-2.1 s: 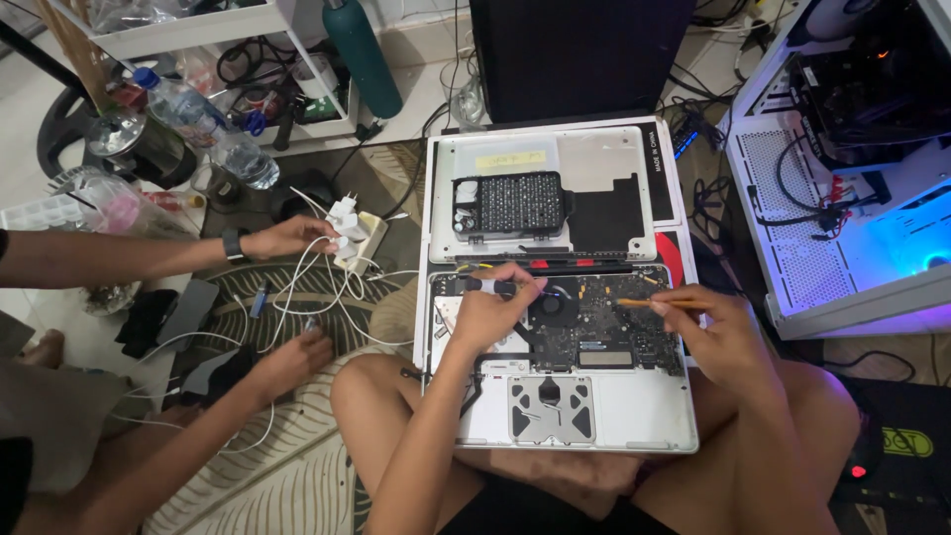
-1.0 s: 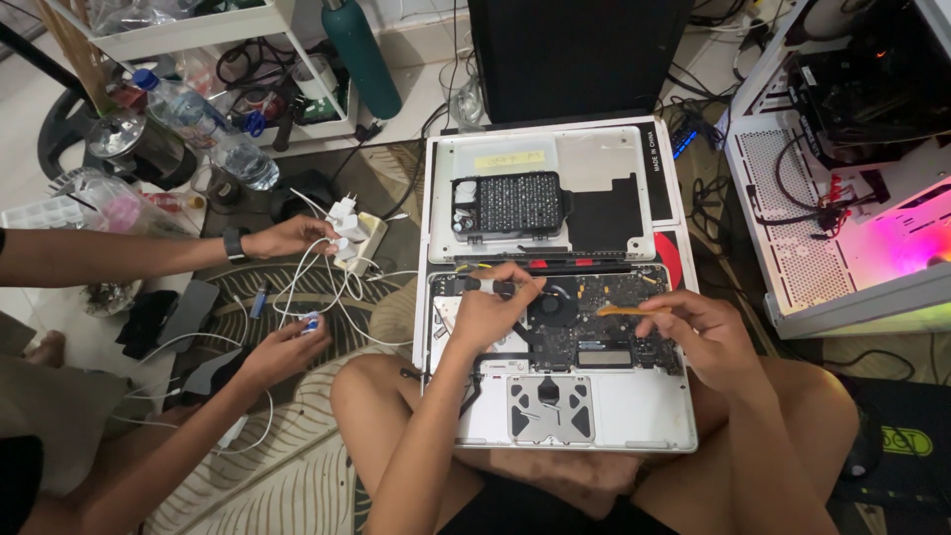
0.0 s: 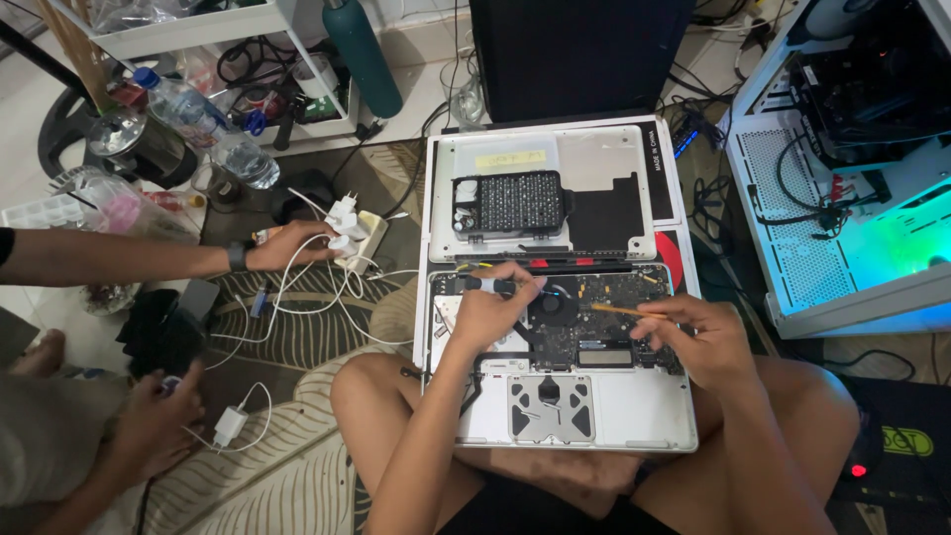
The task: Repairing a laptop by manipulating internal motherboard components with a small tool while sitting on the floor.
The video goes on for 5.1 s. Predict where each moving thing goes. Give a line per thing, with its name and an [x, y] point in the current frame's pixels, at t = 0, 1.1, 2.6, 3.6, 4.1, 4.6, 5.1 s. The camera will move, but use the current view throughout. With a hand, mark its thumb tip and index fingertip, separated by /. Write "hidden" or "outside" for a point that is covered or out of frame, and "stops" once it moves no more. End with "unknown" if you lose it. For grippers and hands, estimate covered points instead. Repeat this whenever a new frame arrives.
small orange brush: [630, 311] [587, 314] [578, 346] [625, 312] [631, 313] [642, 314] [634, 300]
right hand: [642, 323]/[635, 311] [620, 329]/[590, 320] [613, 345]/[581, 354] [653, 304]/[628, 313] [656, 304]/[629, 309] [664, 298]/[637, 307] [670, 289]/[638, 295]

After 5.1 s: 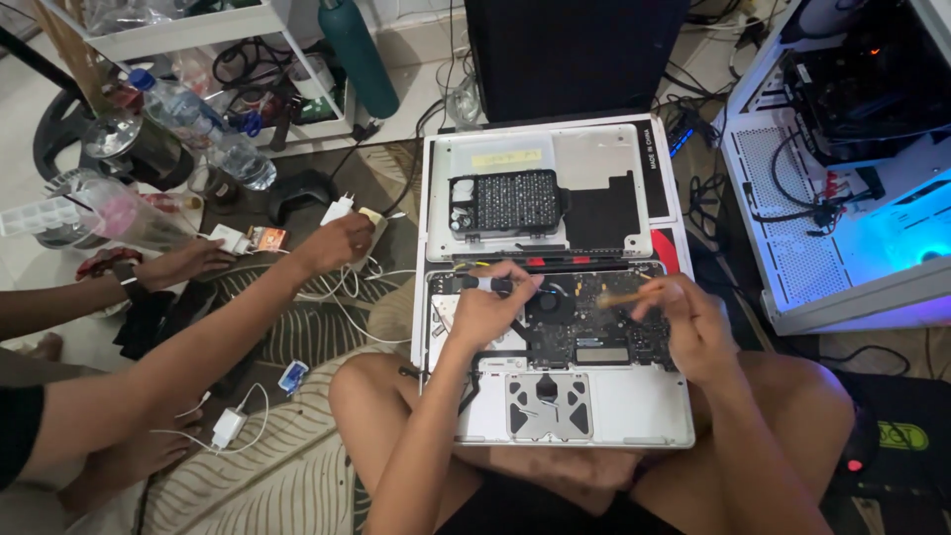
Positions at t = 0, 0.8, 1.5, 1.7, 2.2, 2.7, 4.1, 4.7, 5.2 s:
small orange brush: [632, 297] [655, 285] [667, 285] [673, 282] [681, 290] [631, 312] [674, 316] [662, 315] [676, 331]
right hand: [668, 285]/[636, 292] [688, 277]/[656, 280] [705, 270]/[676, 281] [700, 269]/[676, 281] [700, 279]/[679, 297] [646, 301]/[627, 311] [691, 284]/[675, 306] [676, 301]/[668, 319] [684, 302]/[675, 313]

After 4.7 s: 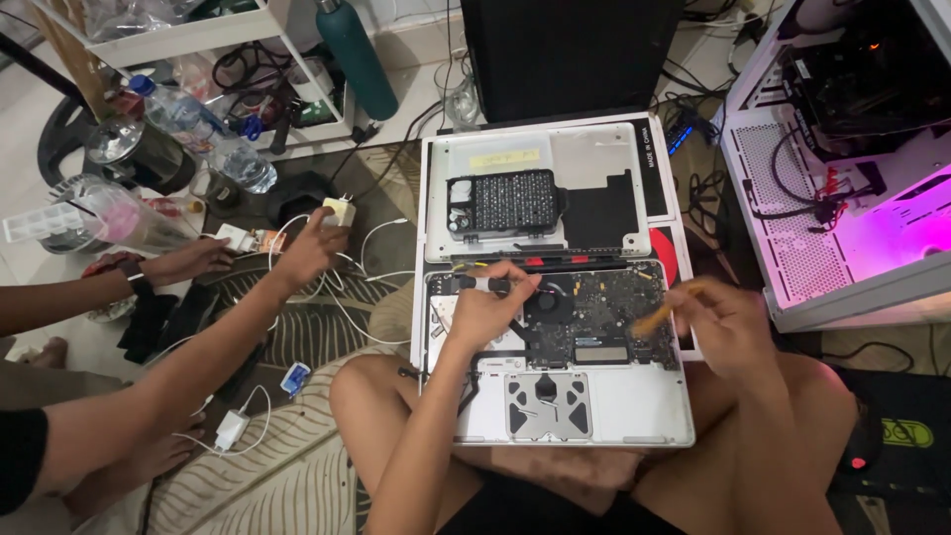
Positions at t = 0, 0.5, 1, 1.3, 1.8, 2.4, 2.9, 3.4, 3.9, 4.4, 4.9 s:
small orange brush: [661, 314] [675, 329] [642, 324] [625, 326] [622, 306] [629, 306] [629, 316] [625, 332] [621, 320] stops
right hand: [675, 299]/[667, 318] [683, 300]/[674, 311] [655, 296]/[646, 312] [640, 294]/[629, 312] [646, 285]/[631, 293] [647, 295]/[636, 300] [640, 302]/[632, 314] [639, 303]/[631, 323] [639, 305]/[630, 321] [637, 305]/[628, 316] [632, 306]/[628, 311]

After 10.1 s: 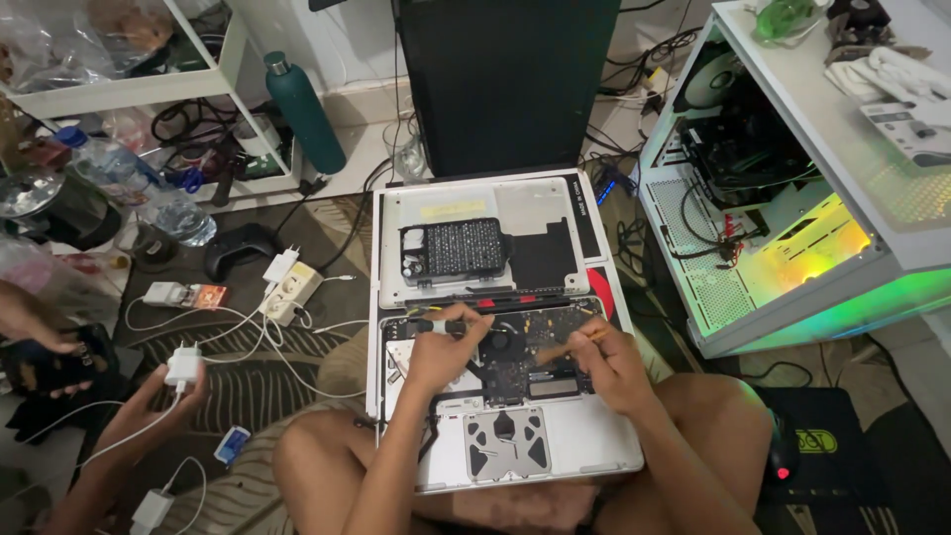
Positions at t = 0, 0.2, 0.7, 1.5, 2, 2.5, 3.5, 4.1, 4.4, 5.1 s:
small orange brush: [565, 348] [568, 357] [569, 355] [570, 338] [571, 330] [574, 327] [561, 330] stops
black and silver screwdriver: [440, 325] [440, 324] [439, 327] [442, 327] [444, 328] [434, 323] [432, 322] [433, 321] [432, 324] [420, 328]
left hand: [486, 324]/[484, 336] [488, 325]/[485, 336] [487, 324]/[483, 333] [484, 327]/[485, 333] [487, 330]/[484, 337] [481, 330]/[479, 334] [469, 317]/[471, 333] stops
right hand: [574, 337]/[574, 358] [571, 340]/[574, 359] [572, 344]/[576, 358] [578, 332]/[574, 350] [597, 309]/[588, 330] [604, 298]/[592, 323] [576, 309]/[580, 342] stops

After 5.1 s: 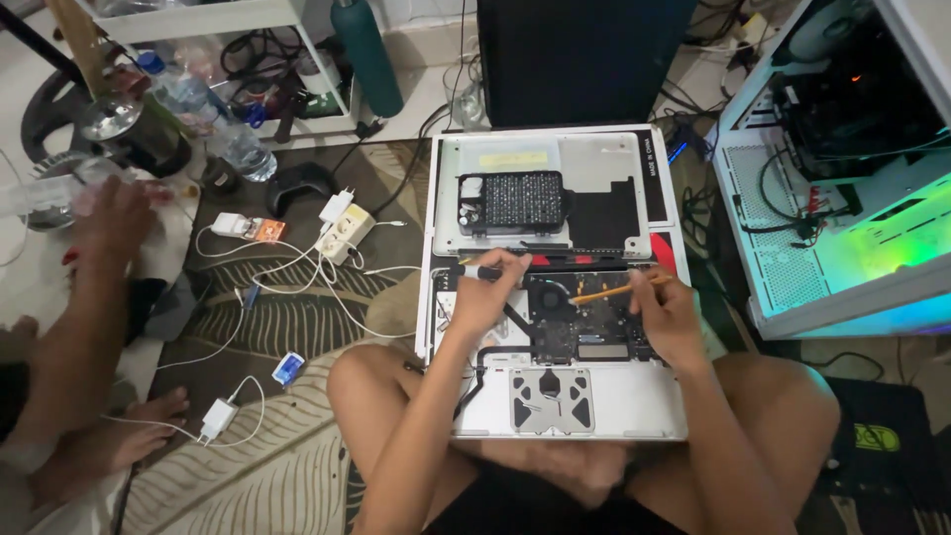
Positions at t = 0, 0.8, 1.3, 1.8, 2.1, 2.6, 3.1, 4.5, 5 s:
small orange brush: [611, 293] [611, 293] [611, 295] [612, 295] [610, 293] [612, 296] [613, 299] [588, 292] [578, 291]
black and silver screwdriver: [475, 272] [482, 278] [482, 280] [483, 277] [472, 273] [479, 276] [474, 274] [489, 236] [489, 242]
left hand: [528, 263]/[526, 277] [529, 275]/[526, 284] [532, 277]/[528, 284] [531, 276]/[530, 283] [524, 267]/[523, 279] [524, 273]/[524, 284] [520, 267]/[522, 277] [525, 226]/[526, 257] [525, 230]/[524, 258]
right hand: [633, 272]/[628, 304] [634, 277]/[628, 303] [633, 277]/[627, 302] [636, 275]/[626, 300] [637, 273]/[629, 295] [633, 273]/[626, 304] [635, 276]/[629, 301] [603, 275]/[592, 288] [599, 280]/[585, 291]

